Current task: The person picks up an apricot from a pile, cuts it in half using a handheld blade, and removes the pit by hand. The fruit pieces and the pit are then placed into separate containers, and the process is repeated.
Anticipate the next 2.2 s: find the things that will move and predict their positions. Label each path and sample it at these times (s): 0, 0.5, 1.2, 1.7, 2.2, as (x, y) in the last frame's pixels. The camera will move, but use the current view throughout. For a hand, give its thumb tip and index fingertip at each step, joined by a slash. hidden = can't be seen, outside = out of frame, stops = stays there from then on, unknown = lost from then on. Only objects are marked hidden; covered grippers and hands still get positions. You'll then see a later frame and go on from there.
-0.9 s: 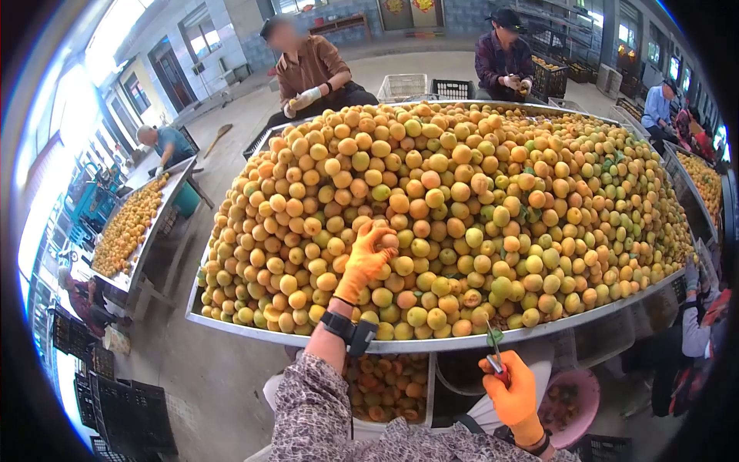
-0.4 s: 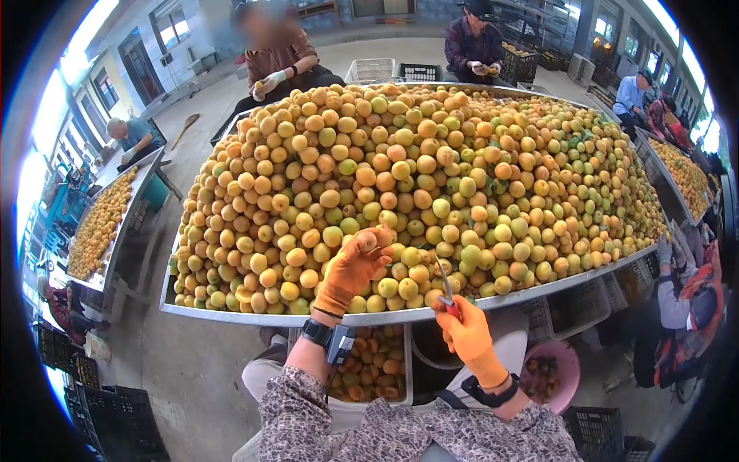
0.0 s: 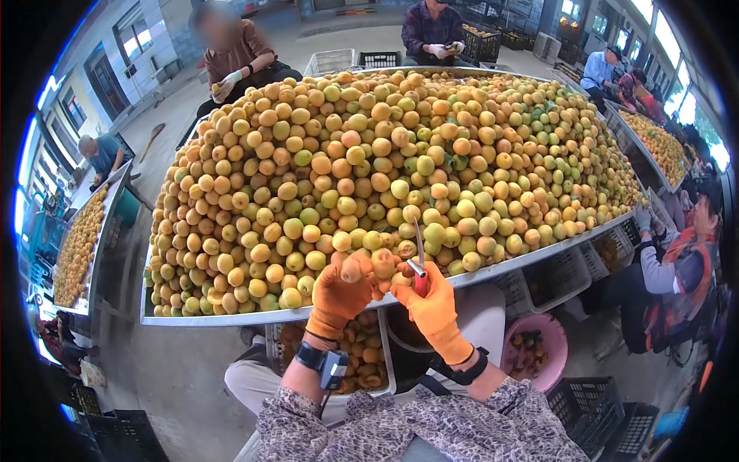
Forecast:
red-handled knife: (420, 268) (447, 299) (403, 321) (370, 335) (339, 365)
orange apricot: (383, 263) (422, 307) hidden hidden (290, 401)
orange apricot: (351, 270) (386, 310) hidden hidden hidden
left hand: (338, 262)/(359, 270) (378, 306)/(400, 309) (365, 354)/(379, 347) (331, 364)/(341, 354) (283, 407)/(292, 390)
right hand: (392, 291)/(402, 275) (413, 319)/(425, 295) (388, 351)/(383, 327) (352, 362)/(349, 343) (329, 384)/(321, 366)

